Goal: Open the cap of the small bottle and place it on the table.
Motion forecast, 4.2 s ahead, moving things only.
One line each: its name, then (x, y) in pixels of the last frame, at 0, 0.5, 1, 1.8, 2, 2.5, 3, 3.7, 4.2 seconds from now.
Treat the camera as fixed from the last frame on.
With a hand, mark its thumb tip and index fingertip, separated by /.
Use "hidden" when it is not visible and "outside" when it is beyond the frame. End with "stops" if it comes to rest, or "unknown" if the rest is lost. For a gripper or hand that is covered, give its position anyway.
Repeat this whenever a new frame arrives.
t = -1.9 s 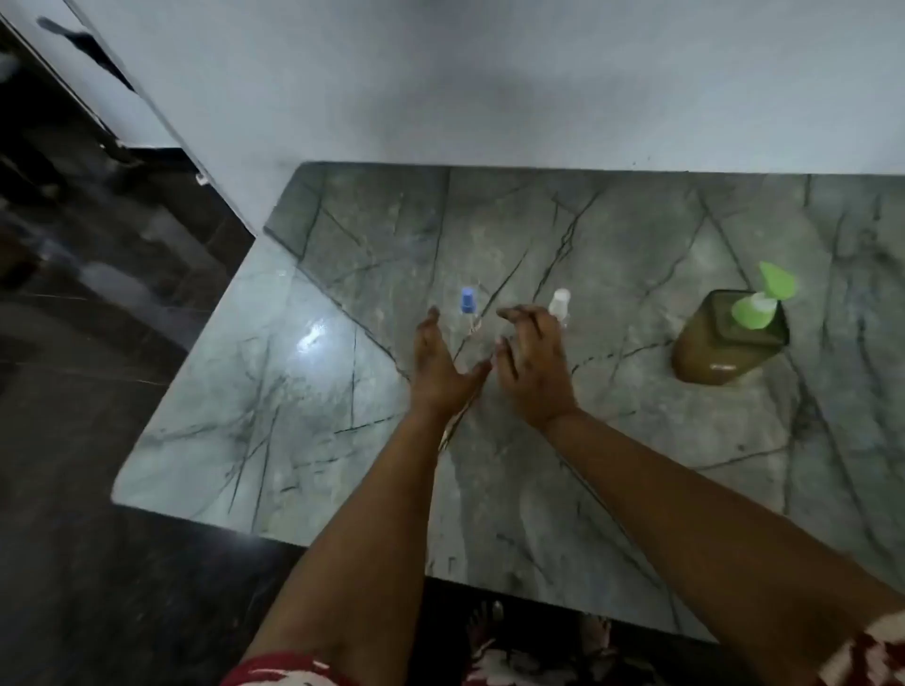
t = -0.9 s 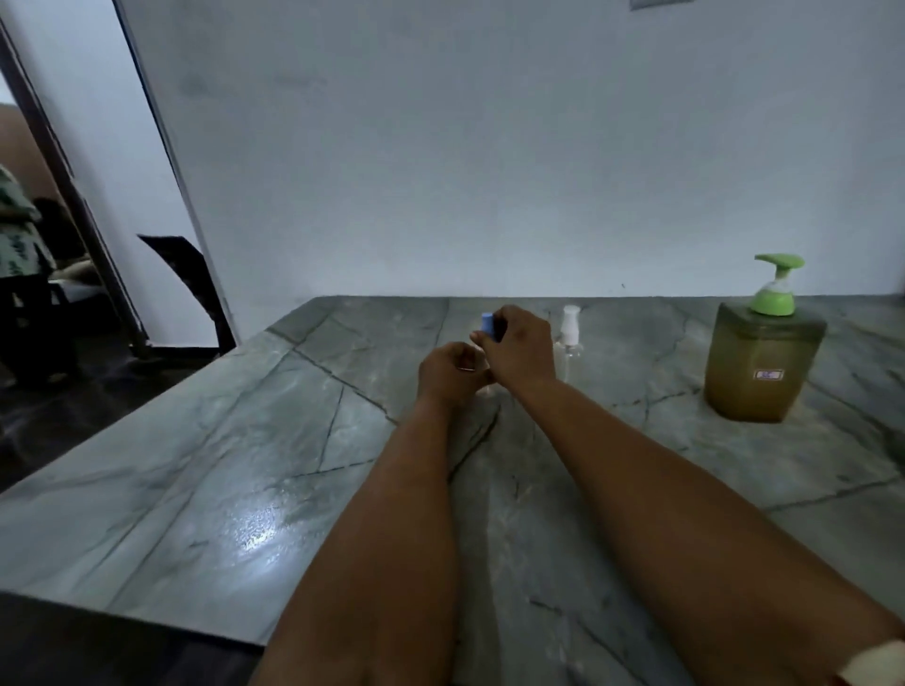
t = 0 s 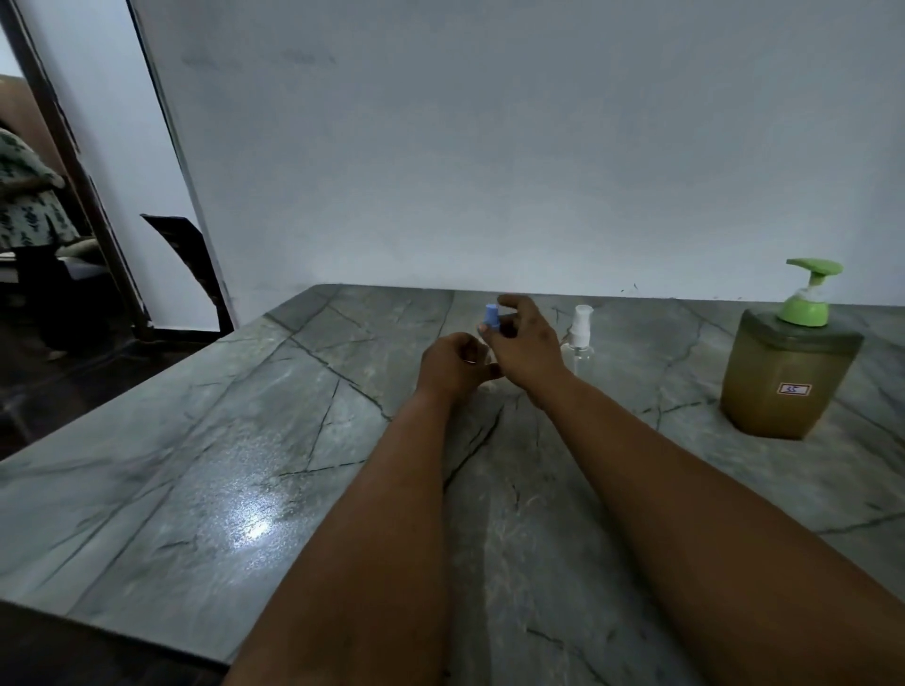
blue spray cap with tube: (492, 315) (492, 316) (488, 315) (490, 320) (489, 318) (488, 321) (487, 320) (500, 287) (548, 207)
right hand: (485, 322)/(499, 299) (484, 326)/(491, 307) (483, 324)/(490, 311) (481, 331)/(491, 310) (484, 327)/(497, 306) (499, 315)/(501, 298) (501, 317)/(498, 298) (494, 295)/(502, 283) (536, 210)/(552, 205)

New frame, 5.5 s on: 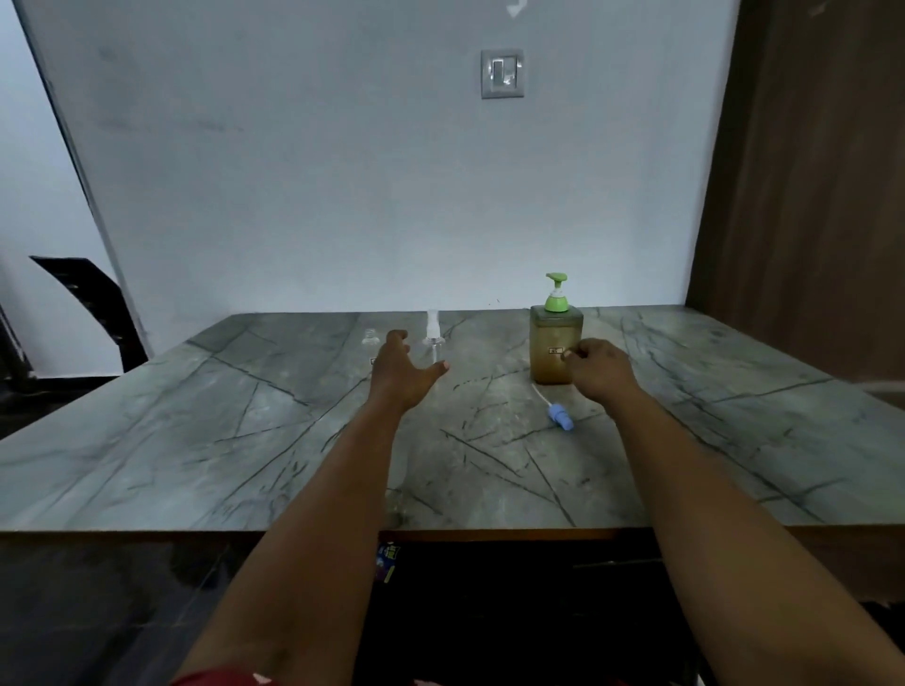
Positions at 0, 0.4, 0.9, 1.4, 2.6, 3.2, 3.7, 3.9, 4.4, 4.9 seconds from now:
left hand: (450, 361)/(405, 332) (450, 356)/(408, 329) (442, 357)/(425, 344) stops
right hand: (571, 349)/(572, 354) (480, 339)/(486, 341) (417, 326)/(440, 326) (438, 324)/(439, 322) (426, 328)/(440, 318) (429, 332)/(443, 318) (430, 337)/(442, 319) (433, 332)/(442, 321) stops

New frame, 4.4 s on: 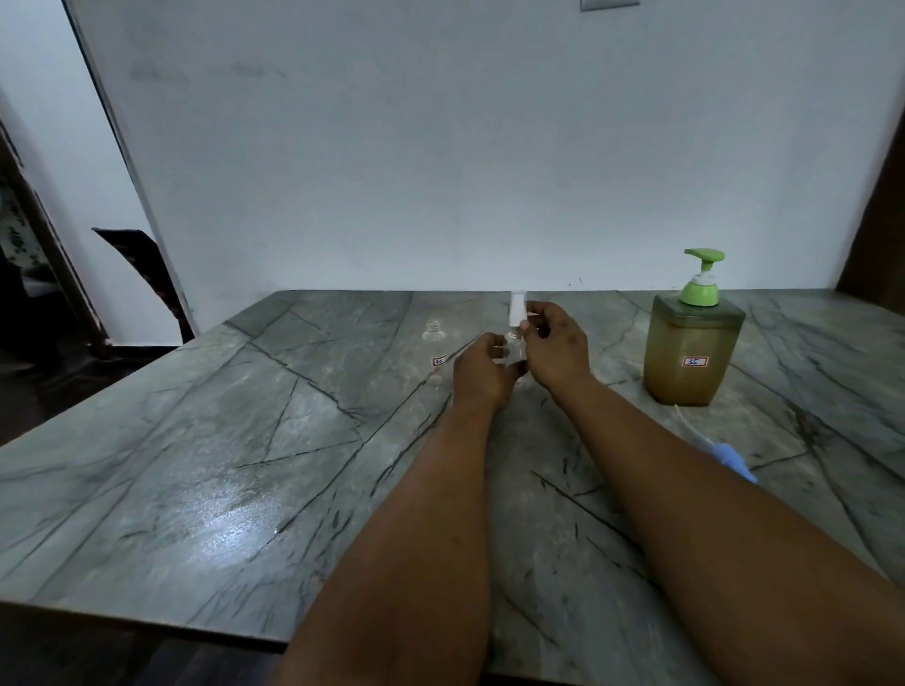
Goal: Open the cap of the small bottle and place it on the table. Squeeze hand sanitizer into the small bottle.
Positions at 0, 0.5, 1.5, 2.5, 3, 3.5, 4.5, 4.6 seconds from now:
white spray cap with tube: (518, 310) (521, 307) (715, 348) (698, 466) stops
sanitizer dispenser with green pump: (692, 348) (692, 348) (692, 348) (692, 348) (700, 347) (715, 313) (622, 431) (622, 430)
left hand: (526, 361)/(506, 344) (525, 362)/(505, 343) (554, 345)/(495, 311) (634, 385)/(569, 344) (671, 363)/(644, 316) (754, 319)/(728, 319) (596, 455)/(619, 423) (592, 438)/(603, 417)
right hand: (529, 320)/(529, 304) (520, 319)/(525, 307) (715, 343)/(739, 342) (807, 356)/(787, 355) (738, 368)/(741, 337) (731, 322)/(704, 306) (662, 450)/(623, 419) (668, 444)/(630, 417)

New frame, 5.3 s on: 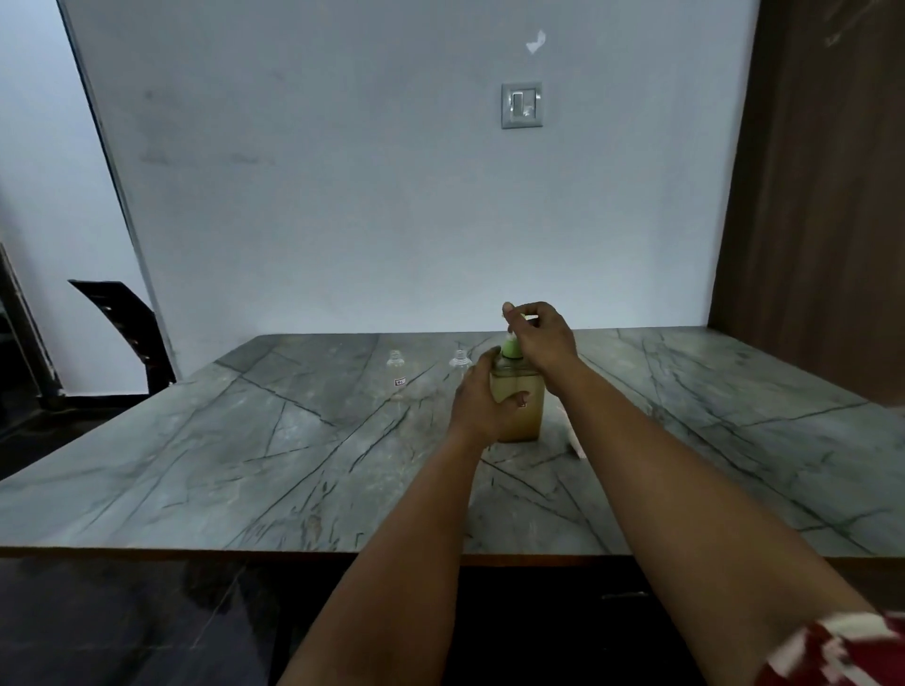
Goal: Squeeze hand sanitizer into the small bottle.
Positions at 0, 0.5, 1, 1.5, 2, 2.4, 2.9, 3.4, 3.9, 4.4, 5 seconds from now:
small clear bottle with label: (397, 375) (397, 375) (397, 375) (397, 372) (397, 370) (418, 342) (490, 346) stops
left hand: (532, 396)/(502, 352) (534, 391)/(504, 350) (530, 394)/(501, 352) (388, 338)/(380, 328) (411, 369)/(388, 361) (427, 334)/(428, 329) (512, 340)/(503, 346) (501, 343)/(499, 347) (493, 340)/(497, 352) stops
right hand: (505, 301)/(513, 312) (516, 313)/(498, 323) (500, 310)/(500, 319) (508, 315)/(490, 320) (516, 311)/(494, 321) (518, 311)/(502, 306) (511, 314)/(494, 305) (493, 328)/(499, 342) (505, 333)/(513, 334) (507, 331)/(511, 332) (487, 323)/(498, 336)

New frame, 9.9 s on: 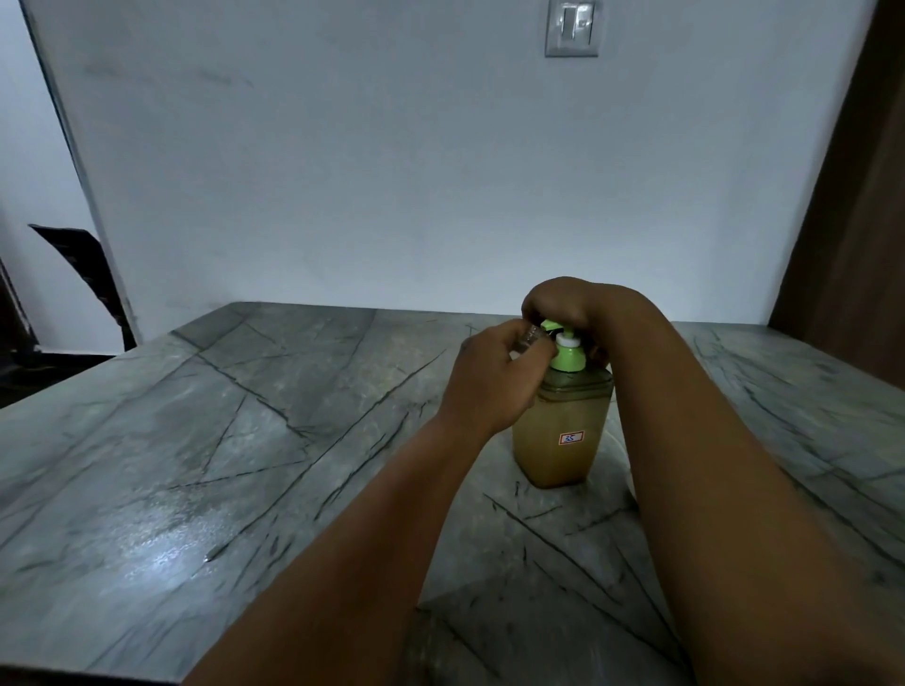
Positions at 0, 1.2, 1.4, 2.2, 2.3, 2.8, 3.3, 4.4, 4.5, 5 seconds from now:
small clear bottle with label: (526, 344) (523, 370) stops
left hand: (544, 340)/(552, 362) (519, 324)/(545, 347) (513, 323)/(543, 350) (514, 323)/(541, 349) (513, 324)/(542, 348) (512, 324)/(542, 347) (516, 323)/(551, 340) (518, 325)/(544, 351) stops
right hand: (532, 313)/(533, 318) (523, 321)/(535, 332) (519, 304)/(535, 325) (524, 304)/(534, 322) (524, 315)/(530, 328) (526, 286)/(531, 326) (527, 314)/(536, 323) (527, 322)/(529, 333) (525, 317)/(526, 328) (529, 306)/(534, 321)

